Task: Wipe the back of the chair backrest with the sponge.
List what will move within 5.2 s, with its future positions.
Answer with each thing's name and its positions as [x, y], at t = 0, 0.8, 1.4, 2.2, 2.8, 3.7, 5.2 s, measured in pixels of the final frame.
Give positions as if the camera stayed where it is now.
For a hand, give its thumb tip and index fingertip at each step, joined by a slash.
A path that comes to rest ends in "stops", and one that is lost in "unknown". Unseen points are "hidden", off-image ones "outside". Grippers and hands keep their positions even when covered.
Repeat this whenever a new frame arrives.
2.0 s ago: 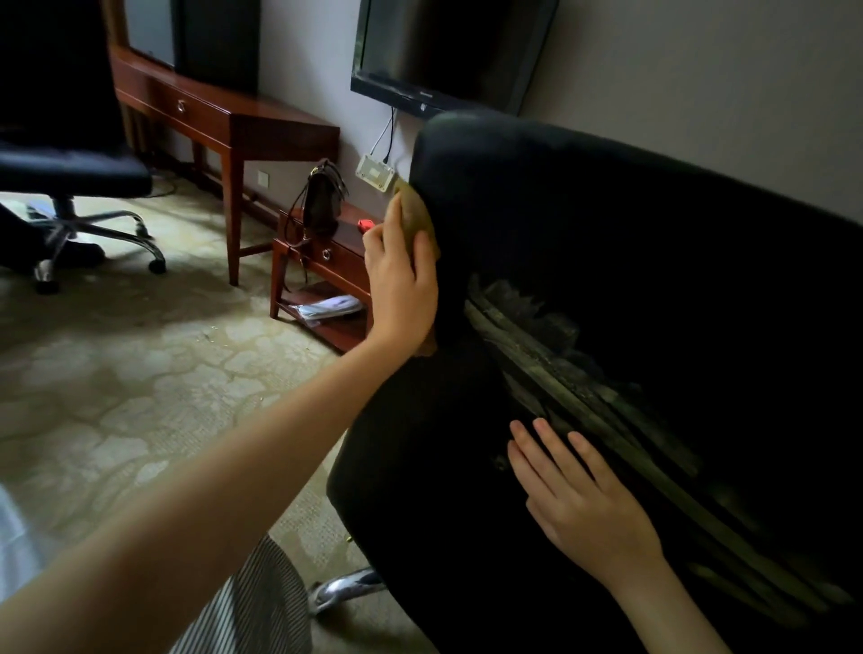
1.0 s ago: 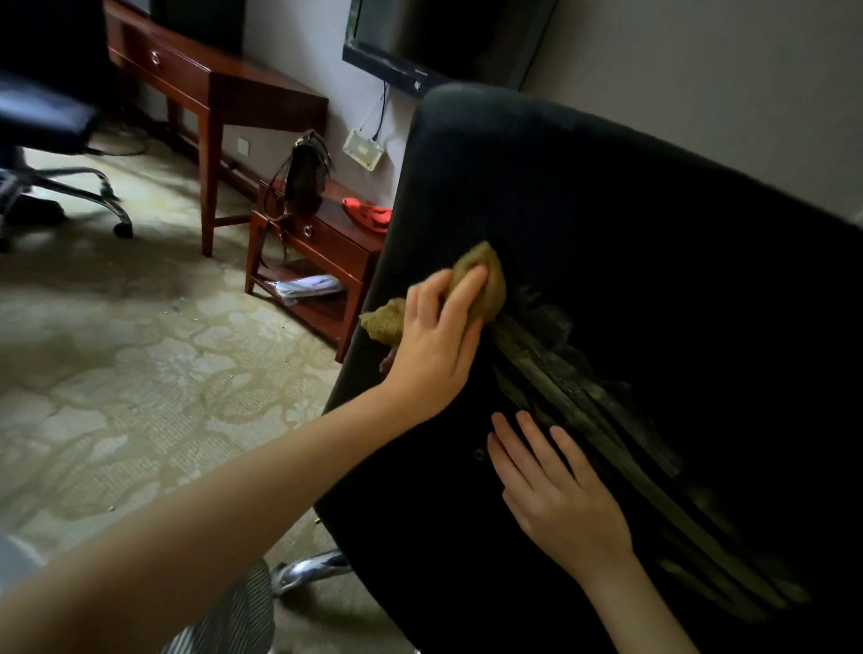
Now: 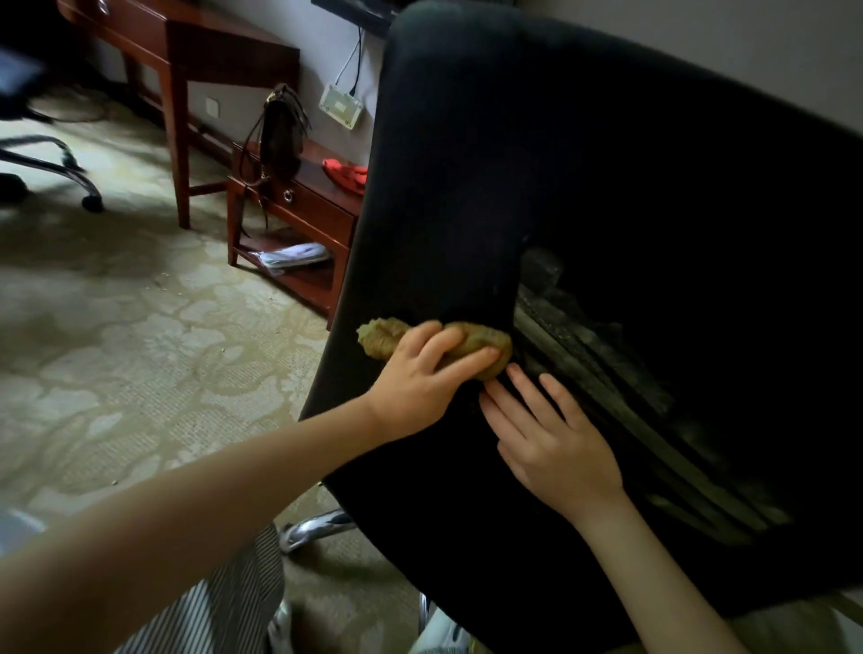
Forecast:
yellow-brown sponge cloth: [438, 345] [465, 310] [521, 250] [548, 288] [482, 413] [540, 423] [516, 349]
black armless swivel chair: [587, 330] [596, 367] [609, 376] [621, 390] [629, 396] [638, 388] [582, 361]
left hand: [466, 360]/[487, 341] [483, 334]/[527, 326] [541, 264]/[592, 251] [569, 305]/[615, 294] [507, 445]/[551, 443] [552, 450]/[609, 464] [510, 352]/[519, 302]
right hand: [507, 413]/[498, 385] [507, 454]/[548, 384] [525, 467]/[553, 395] [583, 506]/[582, 440] [621, 516]/[597, 456] [725, 577]/[678, 496] [658, 533]/[582, 488]

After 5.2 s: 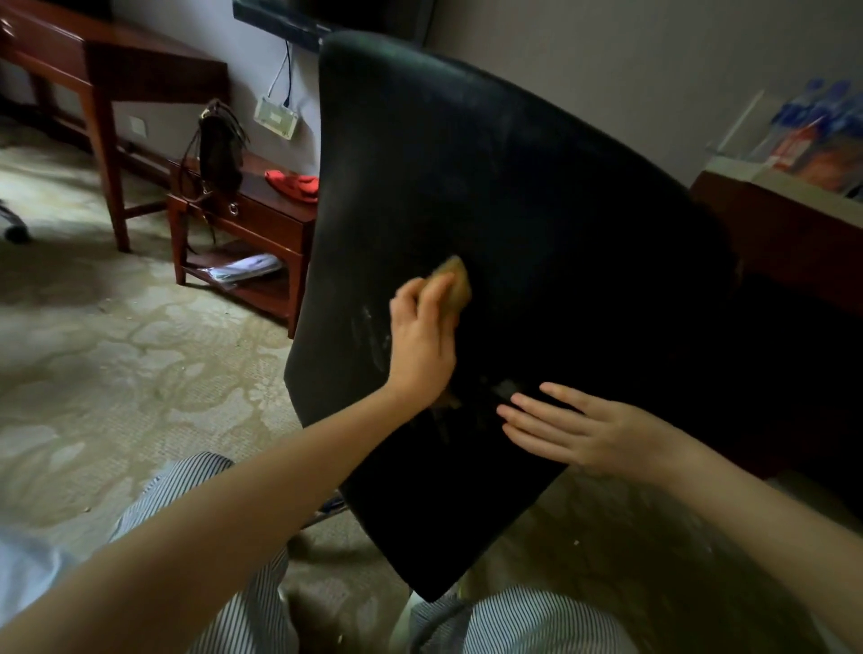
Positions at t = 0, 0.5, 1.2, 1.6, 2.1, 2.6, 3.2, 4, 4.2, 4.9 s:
yellow-brown sponge cloth: [450, 307] [451, 347] [398, 390] [414, 392] [376, 431] [414, 389] [388, 437] [487, 385] [486, 288] [438, 389]
black armless swivel chair: [492, 303] [478, 302] [474, 303] [461, 301] [434, 302] [418, 295] [427, 293] [453, 284] [455, 289] [472, 295]
left hand: [446, 311]/[448, 270] [487, 350]/[470, 308] [398, 377]/[380, 351] [423, 384]/[406, 351] [373, 412]/[361, 391] [424, 385]/[405, 354] [382, 416]/[372, 402] [517, 394]/[527, 367] [514, 294]/[502, 247] [456, 391]/[452, 361]
right hand: [568, 429]/[512, 407] [537, 417]/[467, 422] [524, 397]/[488, 385] [494, 381]/[460, 368] [455, 364]/[429, 353] [438, 362]/[417, 337] [482, 410]/[448, 379] [563, 379]/[509, 315] [558, 382]/[520, 314] [510, 408]/[489, 342]

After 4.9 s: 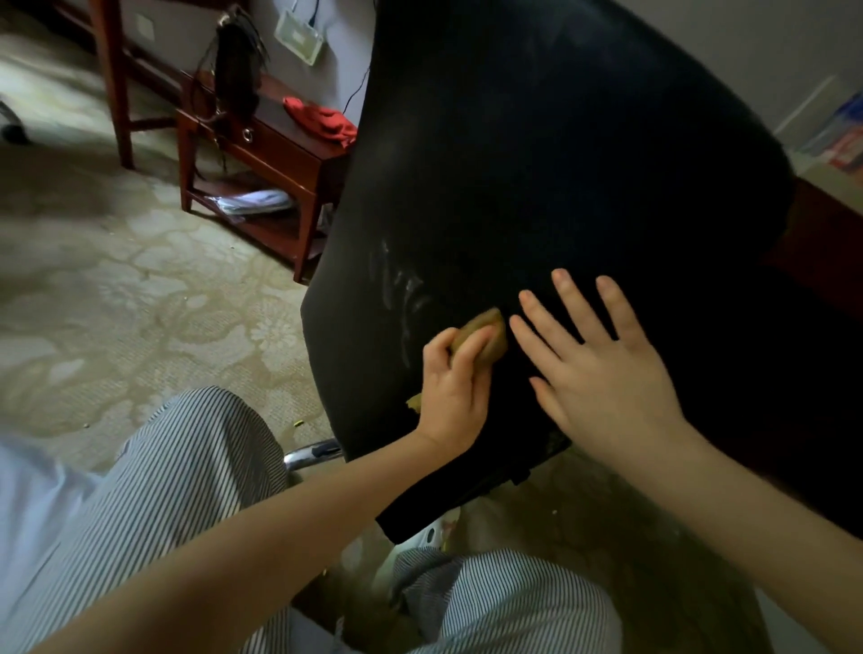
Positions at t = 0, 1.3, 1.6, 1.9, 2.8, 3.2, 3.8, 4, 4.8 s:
yellow-brown sponge cloth: [467, 351] [422, 281] [402, 250] [367, 300] [420, 267] [393, 258] [385, 323] [372, 307] [380, 313]
black armless swivel chair: [519, 256] [514, 254] [518, 261] [514, 257] [517, 281] [514, 245] [454, 313] [450, 318] [446, 304]
left hand: [484, 355]/[484, 324] [437, 279]/[427, 248] [410, 243]/[399, 221] [365, 285]/[357, 277] [428, 259]/[410, 235] [391, 239]/[378, 224] [405, 329]/[388, 292] [398, 315]/[379, 277] [382, 318]/[394, 297]
right hand: [542, 380]/[530, 308] [467, 339]/[460, 274] [473, 346]/[468, 289] [460, 343]/[451, 284] [518, 425]/[502, 362] [506, 424]/[483, 350] [417, 322]/[422, 259] [409, 319]/[409, 260] [434, 406]/[426, 374]

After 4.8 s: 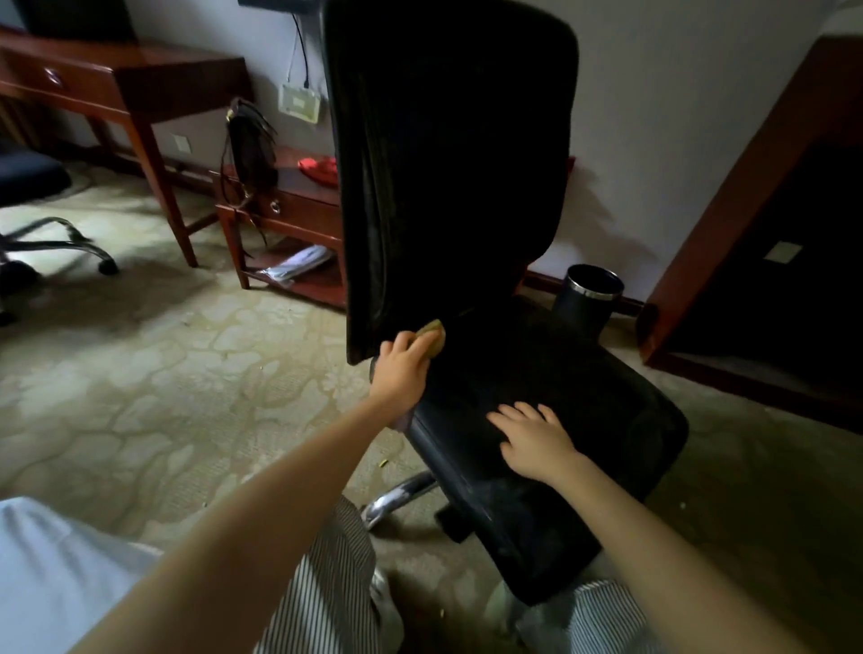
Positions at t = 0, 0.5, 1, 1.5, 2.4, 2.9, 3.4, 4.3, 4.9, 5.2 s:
yellow-brown sponge cloth: [421, 351] [424, 413] [455, 504] [429, 394] [475, 419] [500, 414] [531, 366] [598, 397] [603, 466] [657, 435]
black armless swivel chair: [485, 324] [510, 339] [512, 353] [514, 350] [520, 353] [523, 358] [525, 357] [540, 360] stops
left hand: [424, 355]/[431, 330] [431, 414]/[429, 392] [462, 517]/[474, 503] [448, 389]/[456, 370] [504, 418]/[509, 406] [526, 418]/[539, 405] [557, 369]/[562, 360] [635, 399]/[641, 391] [611, 484]/[628, 506] [692, 459]/[705, 463]
right hand: [500, 437]/[484, 402] [493, 525]/[517, 461] [484, 519]/[511, 462] [472, 544]/[499, 479] [525, 511]/[557, 464] [531, 514]/[567, 464] [538, 484]/[579, 444] [576, 487]/[643, 488] [598, 518]/[641, 508] [609, 509]/[648, 497]

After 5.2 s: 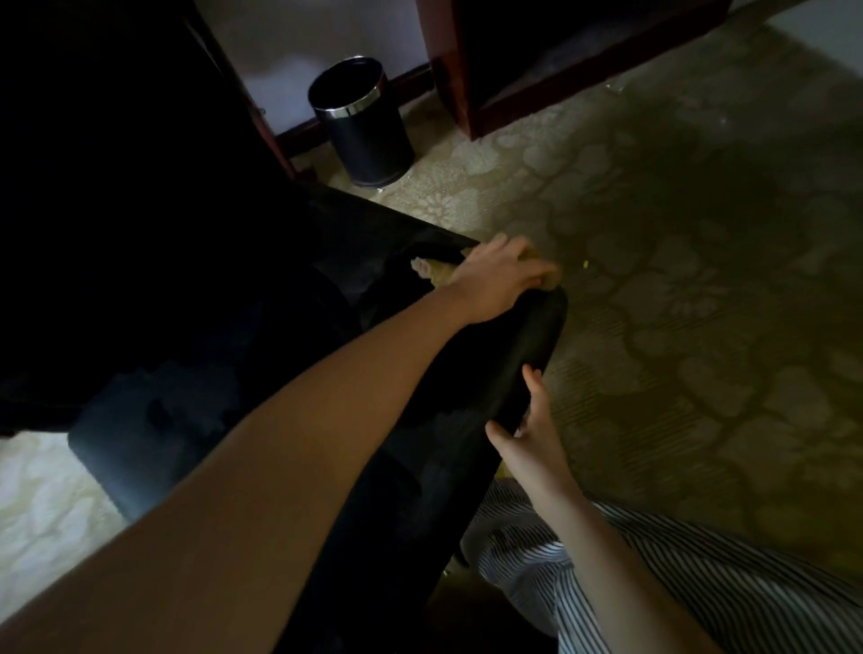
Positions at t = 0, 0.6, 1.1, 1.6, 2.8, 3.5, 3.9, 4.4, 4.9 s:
yellow-brown sponge cloth: [483, 274] [387, 453] [421, 413] [309, 599] outside [348, 380] [300, 293] [384, 344] [413, 294]
black armless swivel chair: [256, 317] [254, 328] [243, 352] [235, 353] [227, 358] [213, 358] [217, 340] [218, 328] [240, 306]
left hand: [535, 274]/[555, 261] [422, 490]/[457, 488] [471, 446]/[497, 443] outside outside [383, 358]/[399, 335] [308, 272]/[309, 242] [430, 333]/[447, 316] [463, 256]/[470, 247]
right hand: [483, 424]/[519, 362] [496, 397]/[522, 341] [503, 448]/[511, 384] [447, 451]/[520, 392] [450, 458]/[520, 394] [426, 436]/[448, 342] [407, 387]/[439, 297] [400, 422]/[433, 331] [465, 381]/[560, 330]

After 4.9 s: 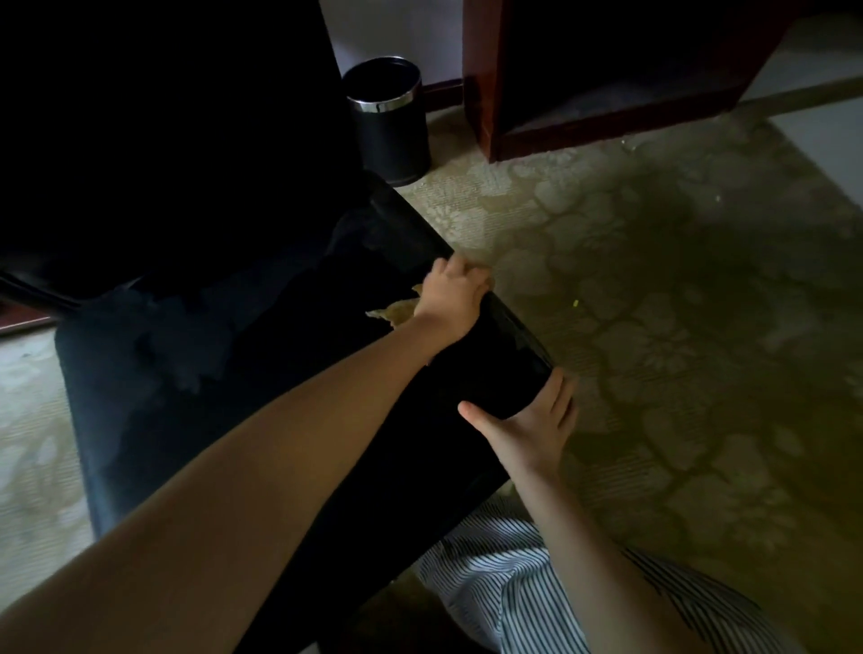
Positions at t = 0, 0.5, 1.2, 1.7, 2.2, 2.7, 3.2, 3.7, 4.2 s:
yellow-brown sponge cloth: [423, 303] [441, 313] [338, 293] [391, 258] [332, 215] [390, 318] [187, 510] [125, 496] [197, 444]
black armless swivel chair: [256, 283] [259, 282] [238, 282] [246, 274] [246, 267] [244, 281] [244, 285] [233, 264] [227, 277]
left hand: [480, 278]/[487, 271] [500, 299]/[512, 294] [373, 274]/[381, 259] [430, 236]/[441, 222] [355, 192]/[357, 174] [437, 307]/[447, 300] [238, 489]/[246, 457] [176, 469]/[179, 439] [193, 405]/[170, 358]
right hand: [463, 399]/[559, 366] [477, 403]/[570, 366] [441, 356]/[458, 299] [433, 355]/[454, 302] [441, 360]/[453, 302] [434, 355]/[457, 306] [423, 387]/[434, 339] [375, 465]/[408, 403] [345, 485]/[363, 427]

